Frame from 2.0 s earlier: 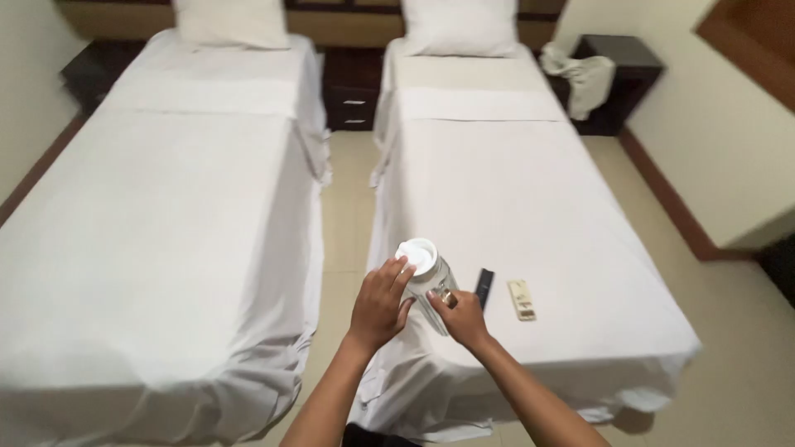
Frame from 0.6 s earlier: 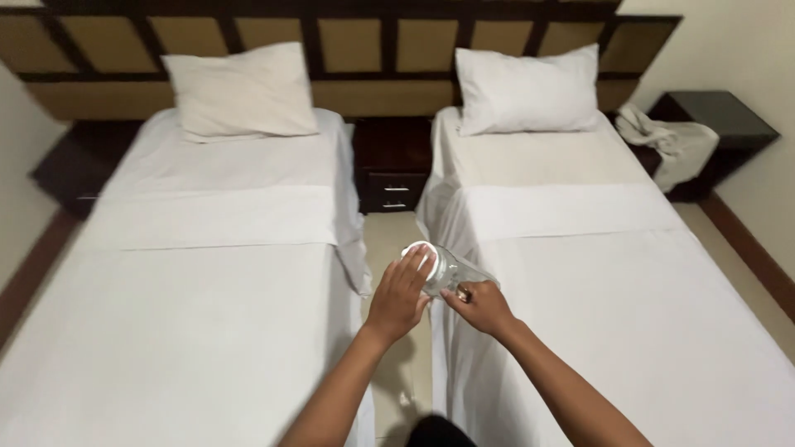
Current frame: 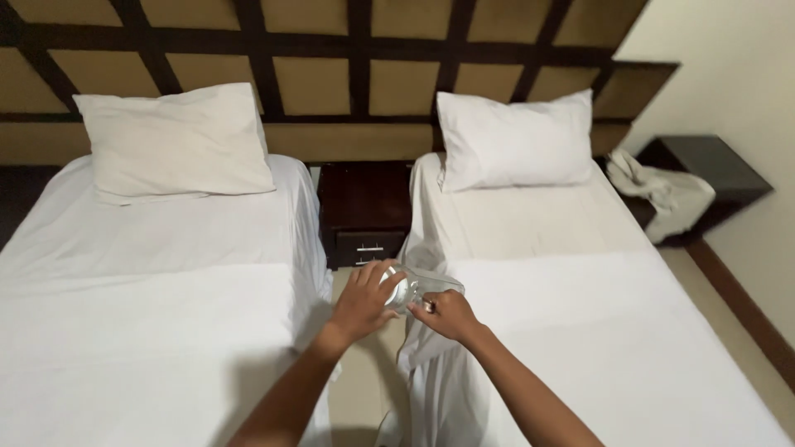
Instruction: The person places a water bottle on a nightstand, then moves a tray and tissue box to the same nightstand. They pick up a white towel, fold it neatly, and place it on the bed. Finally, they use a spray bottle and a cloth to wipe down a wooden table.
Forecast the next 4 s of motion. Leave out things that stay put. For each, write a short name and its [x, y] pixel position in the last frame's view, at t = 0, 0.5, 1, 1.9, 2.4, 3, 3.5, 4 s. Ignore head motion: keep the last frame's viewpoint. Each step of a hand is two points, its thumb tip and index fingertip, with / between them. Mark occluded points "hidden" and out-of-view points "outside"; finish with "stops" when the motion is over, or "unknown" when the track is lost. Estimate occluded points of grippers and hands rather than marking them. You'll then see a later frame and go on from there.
clear water bottle with white lid: [416, 288] [389, 190] [371, 169] [363, 158] [367, 154] hidden hidden hidden
left hand: [396, 318]/[403, 272] [379, 226]/[385, 193] [368, 197]/[376, 181] [365, 187]/[377, 173] [417, 195]/[434, 179] [538, 419]/[593, 430] outside outside
right hand: [410, 308]/[429, 314] [393, 216]/[403, 224] [380, 204]/[386, 207] [376, 190]/[382, 184] [419, 200]/[435, 190] [545, 421]/[586, 438] outside outside

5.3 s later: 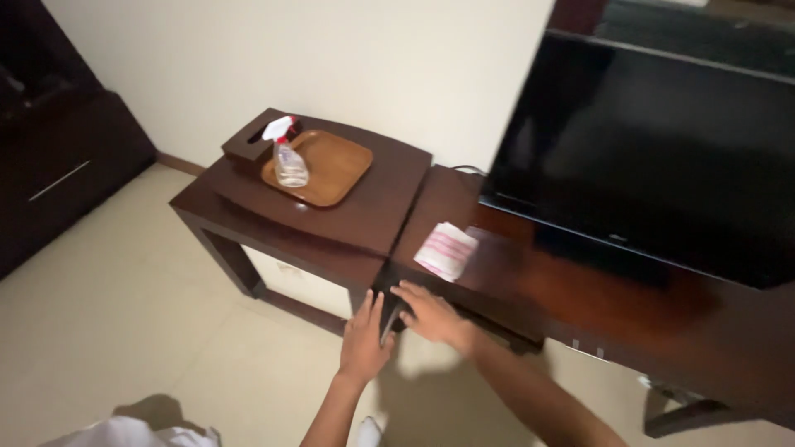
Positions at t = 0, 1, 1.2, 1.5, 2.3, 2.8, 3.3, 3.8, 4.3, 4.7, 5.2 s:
clear spray bottle with white and red nozzle: [287, 156] [287, 156] [285, 157] [288, 163] [290, 164] [288, 163] [290, 165] [291, 166] [286, 162] [288, 154] [328, 152]
left hand: [392, 336]/[381, 292] [296, 164]/[274, 135] [291, 151]/[266, 123] [279, 149]/[262, 125] [287, 150]/[273, 129] [286, 148]/[271, 129] [286, 157]/[271, 140] [291, 160]/[279, 145] [290, 163]/[275, 154] [286, 150]/[271, 132] [316, 148]/[317, 130]
right hand: [404, 317]/[396, 288] [302, 148]/[288, 125] [288, 134]/[275, 112] [280, 138]/[268, 119] [285, 142]/[277, 127] [283, 145]/[276, 129] [294, 152]/[281, 137] [291, 157]/[286, 138] [285, 147]/[281, 133] [289, 152]/[287, 137] [339, 144]/[328, 135]

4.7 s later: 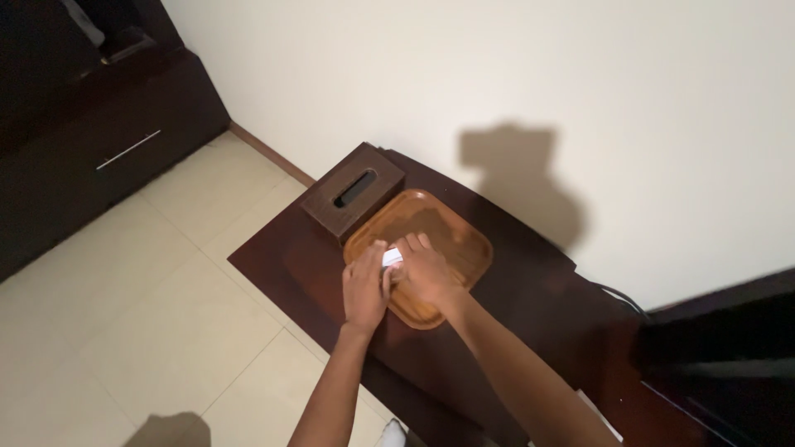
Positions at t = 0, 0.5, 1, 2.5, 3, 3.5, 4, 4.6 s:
clear spray bottle with white and red nozzle: [393, 266] [462, 304] [617, 405] [626, 393] hidden hidden hidden hidden
square wooden tray: [421, 257] [421, 257] [421, 257] [421, 257] [421, 257] [421, 257] [424, 254] [451, 237]
dark brown tissue box: [354, 191] [354, 191] [354, 191] [354, 191] [354, 191] [354, 191] [359, 189] [347, 220]
left hand: [392, 269]/[377, 241] [442, 298]/[451, 276] [587, 386]/[596, 365] [357, 371]/[348, 344] [256, 375]/[230, 343] [329, 276]/[326, 245] [355, 246]/[353, 205] [336, 271]/[346, 233]
right hand: [396, 272]/[397, 248] [473, 288]/[461, 271] [603, 377]/[595, 360] [363, 342]/[348, 311] [268, 359]/[243, 327] [357, 288]/[361, 253] [381, 302]/[377, 278] [421, 289]/[411, 267]

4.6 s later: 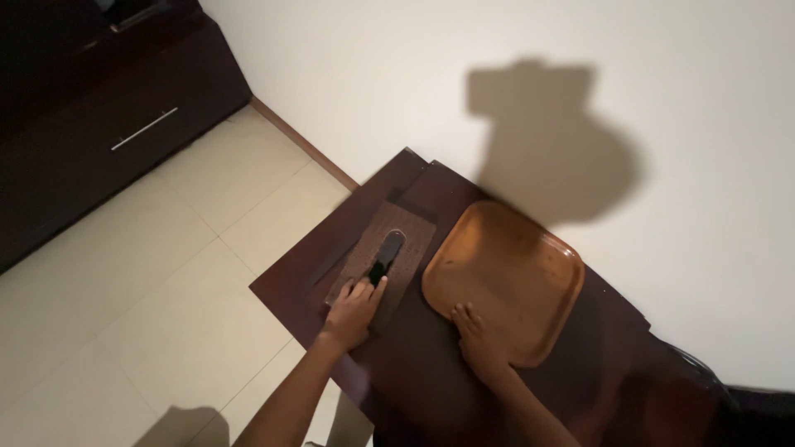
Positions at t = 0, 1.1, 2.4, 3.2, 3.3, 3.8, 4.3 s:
square wooden tray: [503, 282] [472, 270] [127, 284] outside outside outside outside
dark brown tissue box: [384, 261] [345, 278] [19, 407] outside outside outside outside
left hand: [368, 318]/[382, 276] [370, 349]/[358, 289] [113, 445]/[43, 407] outside outside outside outside
right hand: [463, 339]/[453, 311] [462, 324]/[454, 311] [196, 315]/[146, 314] outside outside outside outside

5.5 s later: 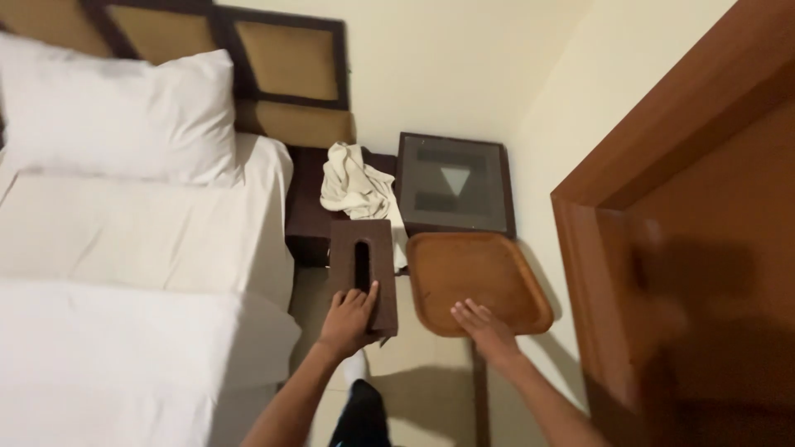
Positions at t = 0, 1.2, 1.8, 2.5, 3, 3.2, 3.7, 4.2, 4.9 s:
square wooden tray: [477, 283] [482, 211] [478, 199] stops
dark brown tissue box: [363, 273] [425, 168] stops
white towel: [360, 192] [360, 192] [360, 192] [363, 193] [339, 168] [333, 175] [348, 233] [380, 386] outside
left hand: [376, 342]/[373, 284] [426, 193]/[433, 169] [408, 196]/[409, 176] [346, 208]/[347, 207] [307, 191]/[312, 185] [298, 196]/[301, 190] [318, 235]/[319, 226] [382, 408]/[393, 362] outside
right hand: [491, 334]/[453, 312] [470, 239]/[461, 223] [447, 235]/[449, 210] [375, 246]/[370, 232] [334, 212]/[323, 197] [322, 219]/[319, 208] [374, 261]/[377, 254] [392, 354]/[390, 342] outside

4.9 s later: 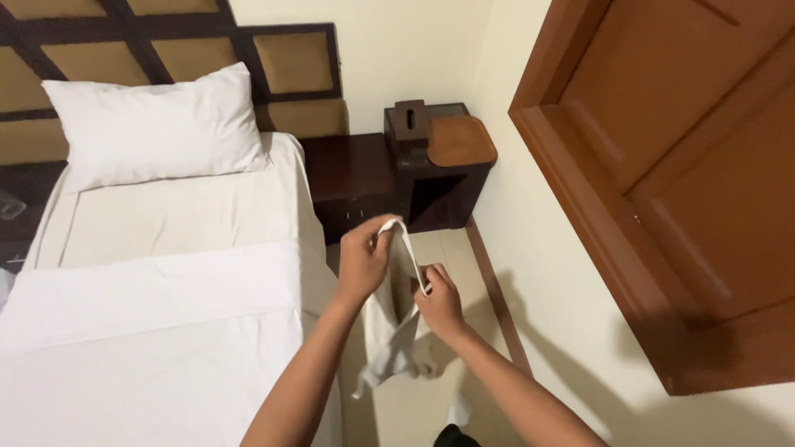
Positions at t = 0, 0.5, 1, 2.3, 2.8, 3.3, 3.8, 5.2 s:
white towel: [395, 313] [387, 258] [403, 323] outside outside hidden outside hidden
left hand: [387, 229]/[395, 215] [327, 143]/[335, 130] [321, 245]/[323, 238] outside outside unknown
right hand: [420, 285]/[419, 275] [483, 287]/[488, 269] [515, 345]/[518, 347] outside outside outside outside unknown

